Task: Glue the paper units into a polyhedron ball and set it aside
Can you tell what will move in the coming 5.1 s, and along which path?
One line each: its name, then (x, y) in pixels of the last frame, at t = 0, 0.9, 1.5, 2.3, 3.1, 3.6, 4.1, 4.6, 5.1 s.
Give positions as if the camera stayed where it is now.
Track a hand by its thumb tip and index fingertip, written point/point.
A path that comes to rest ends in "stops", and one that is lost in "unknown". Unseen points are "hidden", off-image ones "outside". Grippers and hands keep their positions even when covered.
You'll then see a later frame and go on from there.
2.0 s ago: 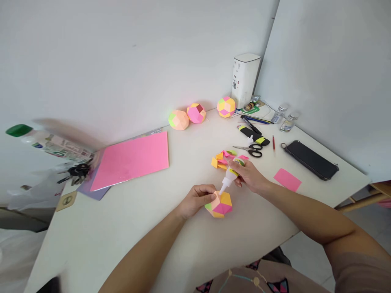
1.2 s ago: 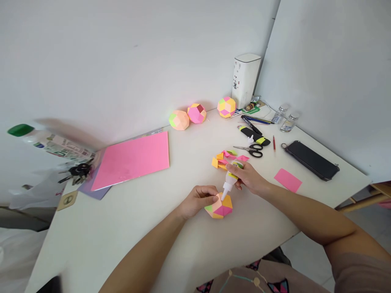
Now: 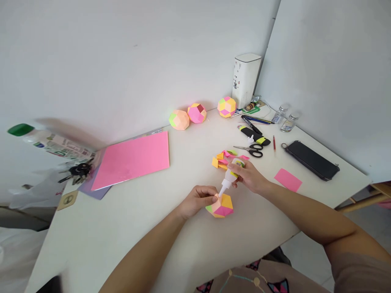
partly built multicolored paper ball: (221, 206) (214, 202) (214, 201) (217, 207) (220, 213) (220, 214) (219, 212) (223, 208) (223, 209)
small glue bottle with yellow-green label: (232, 173) (230, 174) (227, 175) (232, 173) (238, 184) (238, 183) (239, 177) stops
left hand: (217, 197)/(218, 201) (209, 190)/(211, 190) (208, 188)/(208, 190) (214, 194)/(214, 197) (220, 200)/(220, 204) (220, 201)/(220, 204) (219, 200)/(219, 204) stops
right hand: (227, 165)/(231, 169) (231, 171)/(234, 169) (227, 171)/(228, 170) (231, 179)/(231, 164) (233, 203)/(231, 173) (230, 200)/(230, 178) (234, 189)/(235, 171) (235, 194)/(234, 174) (233, 195)/(233, 176)

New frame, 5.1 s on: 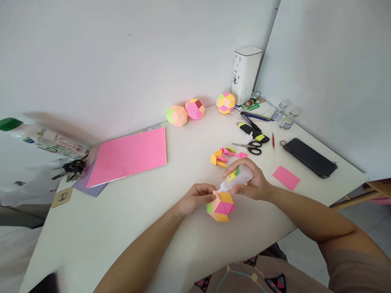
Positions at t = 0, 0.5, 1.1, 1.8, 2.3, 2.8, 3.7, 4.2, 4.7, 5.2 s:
partly built multicolored paper ball: (221, 206) (222, 205) (222, 203) (218, 204) (217, 203) (217, 204) (219, 208) (213, 194) (212, 183) (209, 176)
small glue bottle with yellow-green label: (236, 177) (227, 172) (227, 176) hidden hidden (224, 174) (224, 174) hidden hidden hidden
left hand: (216, 195)/(218, 200) (215, 197)/(217, 200) (215, 199)/(217, 201) (214, 197)/(216, 200) (214, 195)/(214, 199) (216, 196)/(214, 202) (216, 191)/(219, 202) (209, 190)/(213, 181) (194, 176)/(213, 173) (215, 190)/(217, 185)
right hand: (231, 193)/(231, 173) (223, 179)/(229, 172) (222, 181)/(225, 183) (222, 192)/(218, 190) (222, 191)/(217, 189) (221, 194)/(217, 192) (221, 198)/(215, 193) (221, 186)/(219, 182) (221, 188)/(223, 182) (219, 189)/(219, 184)

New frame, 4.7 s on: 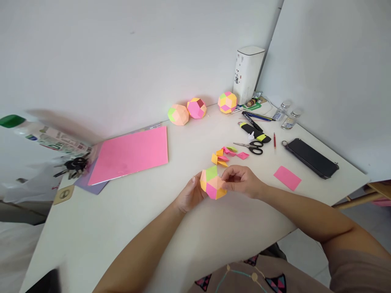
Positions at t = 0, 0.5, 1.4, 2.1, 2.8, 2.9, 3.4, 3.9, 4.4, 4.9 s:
partly built multicolored paper ball: (213, 182) (211, 176) (210, 179) (200, 171) stops
small glue bottle with yellow-green label: hidden hidden hidden (229, 169) (231, 173) (231, 175) (229, 176) (229, 175) (230, 176) (229, 178)
left hand: (196, 175)/(214, 173) (216, 189)/(218, 185) (217, 191)/(218, 188) (202, 173)/(203, 173) (200, 170)/(203, 168) stops
right hand: (223, 187)/(225, 181) (220, 188)/(221, 184) (220, 188)/(220, 189) (225, 173)/(225, 162) (227, 180)/(229, 170) (228, 181)/(229, 172) (226, 181)/(227, 173) stops

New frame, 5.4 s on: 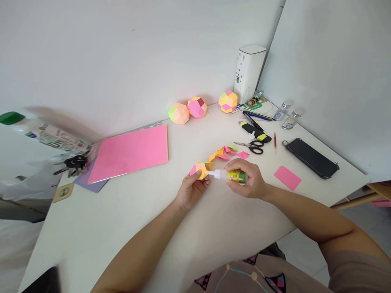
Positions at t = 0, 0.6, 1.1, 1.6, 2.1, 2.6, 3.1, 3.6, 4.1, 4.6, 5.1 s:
partly built multicolored paper ball: (200, 170) (200, 170) (202, 171) (201, 171) (201, 170) (189, 163) (192, 165) stops
small glue bottle with yellow-green label: (232, 176) (229, 183) (231, 174) (229, 175) (229, 179) (235, 167) (264, 162) (273, 162) stops
folded orange paper unit: (212, 157) (212, 157) (212, 157) (212, 157) (212, 157) (212, 157) (212, 157) (209, 164) (207, 164) (209, 172) (209, 172)
left hand: (201, 170)/(205, 169) (201, 170)/(205, 170) (201, 169)/(204, 170) (201, 169)/(204, 169) (200, 169)/(204, 168) (191, 162)/(193, 163) (196, 164)/(198, 166) (195, 164)/(198, 165) (195, 163)/(198, 164) (196, 164)/(199, 164) (197, 166)/(200, 165)
right hand: (229, 181)/(228, 173) (227, 188)/(225, 181) (228, 181)/(227, 171) (229, 180)/(226, 172) (232, 185)/(229, 173) (238, 172)/(232, 163) (269, 166)/(258, 158) (211, 171)/(211, 164) (206, 169)/(207, 163) (212, 177)/(211, 175) (212, 177)/(210, 174)

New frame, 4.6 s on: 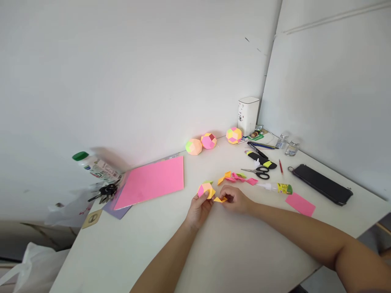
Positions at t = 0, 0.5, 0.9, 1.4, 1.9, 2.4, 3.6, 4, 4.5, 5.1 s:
right hand: (223, 203)/(222, 201) (223, 203)/(221, 200) (220, 200)/(218, 195) (220, 199)/(218, 200) (220, 195)/(220, 198) (220, 194)/(221, 198) (220, 197)/(221, 199) (220, 196)/(219, 194) stops

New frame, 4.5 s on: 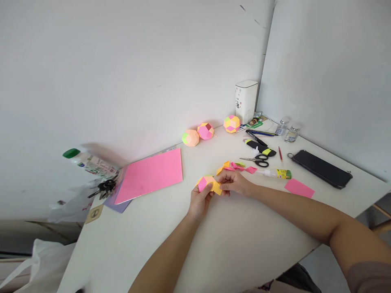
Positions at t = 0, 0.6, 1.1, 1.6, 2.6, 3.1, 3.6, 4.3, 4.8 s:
left hand: (211, 183)/(212, 183) (212, 184)/(213, 182) (212, 184)/(213, 184) (213, 185)/(212, 188) (217, 187)/(215, 189) (216, 186)/(216, 187) (216, 186)/(215, 189) (207, 180)/(216, 184) (209, 182)/(211, 192)
right hand: (219, 187)/(219, 183) (220, 187)/(218, 181) (219, 188)/(219, 183) (219, 188)/(220, 183) (219, 188)/(222, 186) (220, 187)/(224, 185) (219, 187)/(223, 186) (221, 185)/(223, 183) (221, 180)/(218, 174)

